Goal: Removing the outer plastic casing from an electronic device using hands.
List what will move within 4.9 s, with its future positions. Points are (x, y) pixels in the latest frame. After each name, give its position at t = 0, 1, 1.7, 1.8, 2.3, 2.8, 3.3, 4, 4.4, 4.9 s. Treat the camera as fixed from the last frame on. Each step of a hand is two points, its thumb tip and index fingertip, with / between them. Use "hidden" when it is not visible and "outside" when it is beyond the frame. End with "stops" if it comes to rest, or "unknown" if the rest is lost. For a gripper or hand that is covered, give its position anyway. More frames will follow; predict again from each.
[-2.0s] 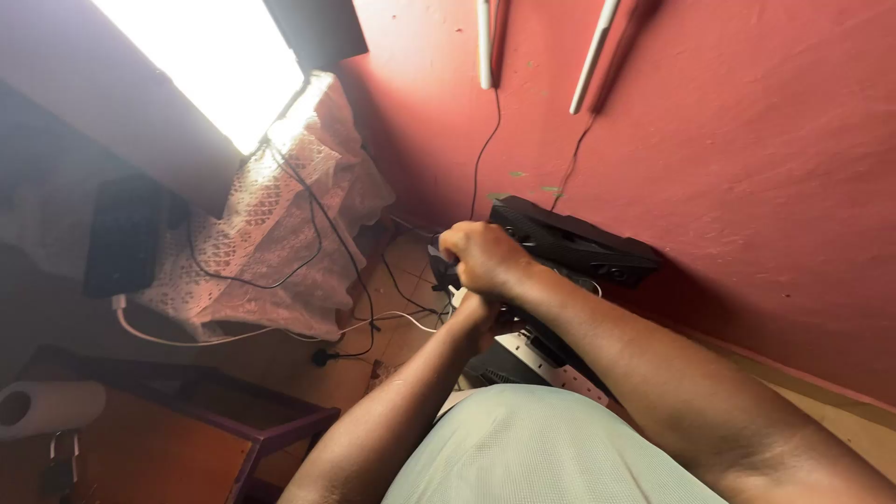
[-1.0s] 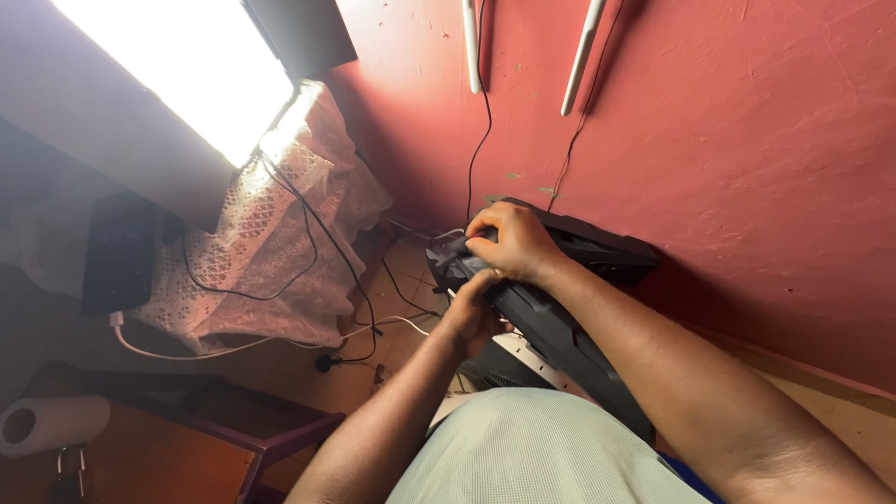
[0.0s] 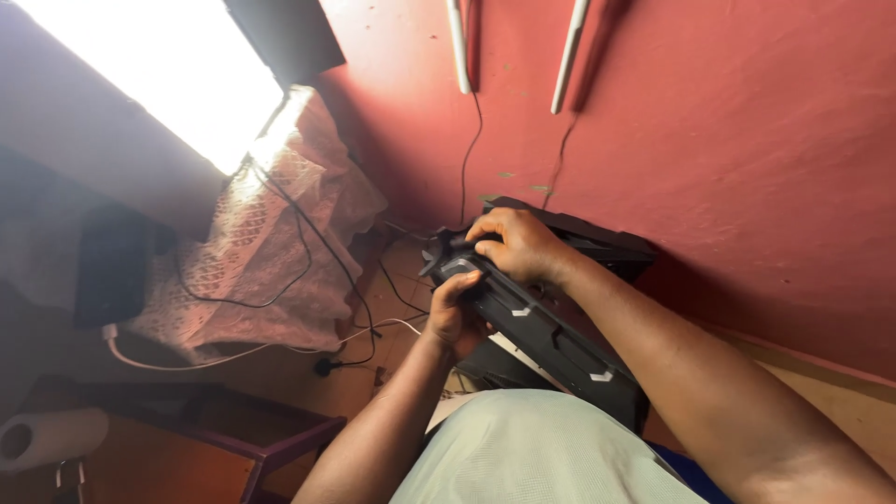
black mesh-front speaker with stand: (535, 322) (527, 313) (531, 313) (522, 309) (540, 297) (527, 288) (533, 322) (552, 334) stops
dark cleaning cloth: (472, 241) (510, 247) (483, 259) (478, 253) hidden hidden hidden (491, 219) (497, 219) (491, 225)
left hand: (472, 273)/(498, 280) (447, 250)/(481, 266) (450, 249)/(484, 265) (443, 247)/(480, 263) (444, 241)/(490, 256) (417, 242)/(472, 241) (427, 254)/(497, 262) (485, 276)/(512, 290) stops
right hand: (481, 249)/(473, 240) (505, 268)/(505, 258) (486, 268)/(478, 252) (481, 262)/(470, 242) (482, 319)/(465, 249) (481, 305)/(469, 248) (473, 284)/(466, 230) (500, 231)/(491, 225) (500, 226)/(497, 208) (500, 238)/(487, 220)

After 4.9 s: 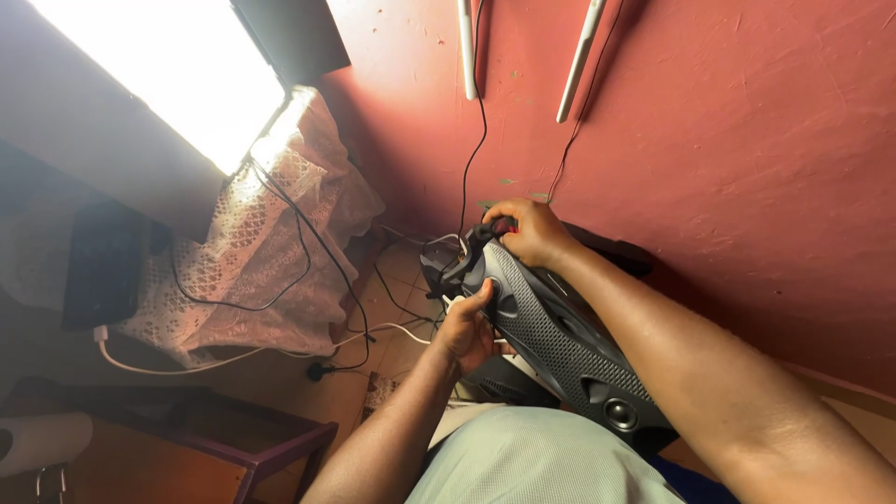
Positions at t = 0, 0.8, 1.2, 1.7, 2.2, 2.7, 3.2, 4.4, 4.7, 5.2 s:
dark cleaning cloth: (493, 228) (502, 224) (497, 206) (479, 233) (479, 236) (472, 263) (490, 262) (497, 248) (490, 253) (485, 264)
left hand: (485, 281)/(515, 293) (488, 281)/(523, 293) (486, 277)/(523, 296) (487, 276)/(517, 289) (489, 277)/(524, 293) (494, 288)/(520, 297) (507, 287)/(524, 304) (511, 283)/(513, 297) (509, 290)/(516, 295) (512, 295)/(518, 296)
right hand: (502, 241)/(489, 223) (506, 238)/(499, 216) (502, 221)/(494, 197) (490, 241)/(487, 225) (497, 244)/(490, 234) (491, 265)/(484, 261) (505, 262)/(489, 257) (519, 256)/(506, 239) (502, 268)/(496, 245) (494, 278)/(484, 259)

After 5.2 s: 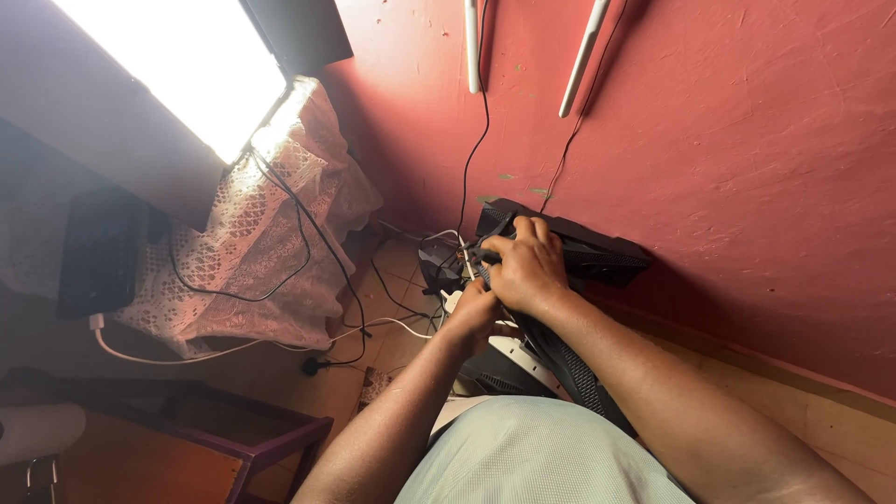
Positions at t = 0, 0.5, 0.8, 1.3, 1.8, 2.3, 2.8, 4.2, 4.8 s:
dark cleaning cloth: (489, 253) (478, 254) (491, 219) (506, 213) (482, 237) (494, 222) (554, 196) (484, 265) (482, 261)
right hand: (498, 268)/(487, 249) (494, 264)/(476, 247) (517, 227)/(496, 213) (517, 215)/(506, 199) (508, 249)/(482, 247) (509, 235)/(500, 235) (568, 207)/(553, 200) (488, 269)/(478, 260) (487, 273)/(477, 257)

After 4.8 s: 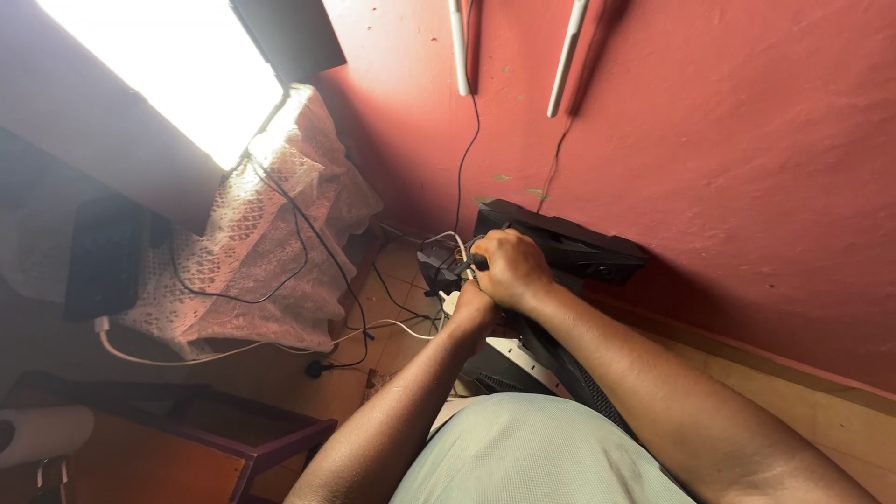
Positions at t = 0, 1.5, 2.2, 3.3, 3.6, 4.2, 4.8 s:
dark cleaning cloth: (479, 259) (486, 227) (483, 228) (486, 250) (495, 247) (535, 227) (502, 251)
left hand: (507, 280)/(511, 289) (514, 274)/(508, 271) (504, 273)/(511, 275) (507, 270)/(513, 264) (508, 267)/(514, 268) (522, 274)/(528, 271) (520, 273)/(522, 277)
right hand: (484, 271)/(474, 256) (506, 251)/(483, 239) (493, 231)/(480, 224) (495, 263)/(494, 251) (490, 259)/(492, 242) (532, 227)/(536, 214) (494, 259)/(490, 251)

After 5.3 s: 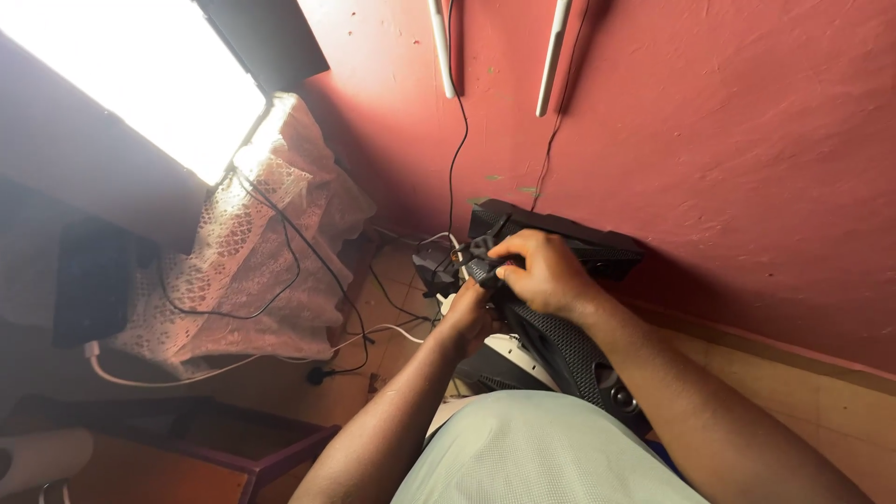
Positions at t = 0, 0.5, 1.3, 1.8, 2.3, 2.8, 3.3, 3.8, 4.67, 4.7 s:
black mesh-front speaker with stand: (557, 337) (561, 335) (564, 335) (565, 340) (562, 325) (559, 325) (563, 324) (559, 322) (558, 315) (561, 314)
dark cleaning cloth: (497, 266) (493, 268) (512, 255) (500, 260) (474, 255) (468, 247) (472, 265) (463, 247) (485, 267) (489, 270)
left hand: (497, 272)/(507, 266) (489, 273)/(513, 273) (524, 288)/(510, 230) (506, 273)/(491, 247) (476, 265)/(459, 250) (471, 249)/(491, 255) (477, 252)/(487, 252) (473, 241)/(497, 240) (499, 262)/(508, 263) (504, 265)/(511, 265)
right hand: (500, 270)/(495, 253) (503, 266)/(527, 246) (503, 257)/(506, 266) (517, 306)/(504, 277) (525, 280)/(506, 263) (540, 274)/(513, 272) (549, 274)/(510, 261) (539, 279)/(503, 259) (550, 251)/(522, 256) (552, 249)/(523, 256)

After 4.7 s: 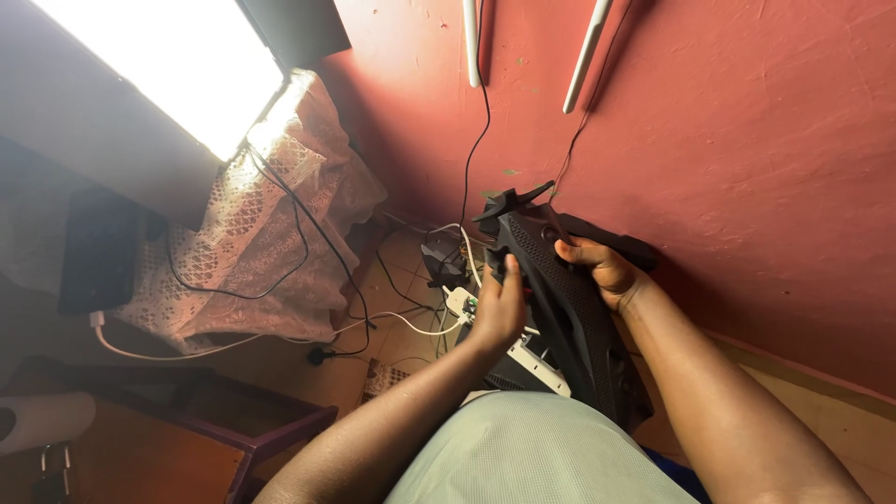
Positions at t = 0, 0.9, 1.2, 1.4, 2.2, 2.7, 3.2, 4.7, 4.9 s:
black mesh-front speaker with stand: (567, 311) (568, 312) (571, 319) (573, 320) (565, 320) (572, 317) (565, 319) (559, 289) (557, 289)
dark cleaning cloth: (496, 262) (483, 232) (494, 243) (490, 255) (467, 243) (442, 238) (455, 236) (485, 234) (489, 243)
left hand: (512, 257)/(519, 258) (498, 232)/(484, 234) (514, 244)/(491, 246) (497, 270)/(486, 261) (470, 247)/(470, 232) (441, 248)/(439, 238) (461, 241)/(470, 228) (490, 237)/(496, 217) (485, 253)/(491, 230)
right hand: (562, 244)/(531, 250) (541, 250)/(523, 253) (545, 251)/(521, 251) (549, 255)/(522, 256) (536, 263)/(523, 272) (550, 254)/(528, 260) (539, 303)/(516, 250) (549, 314)/(522, 247) (547, 310)/(520, 246)

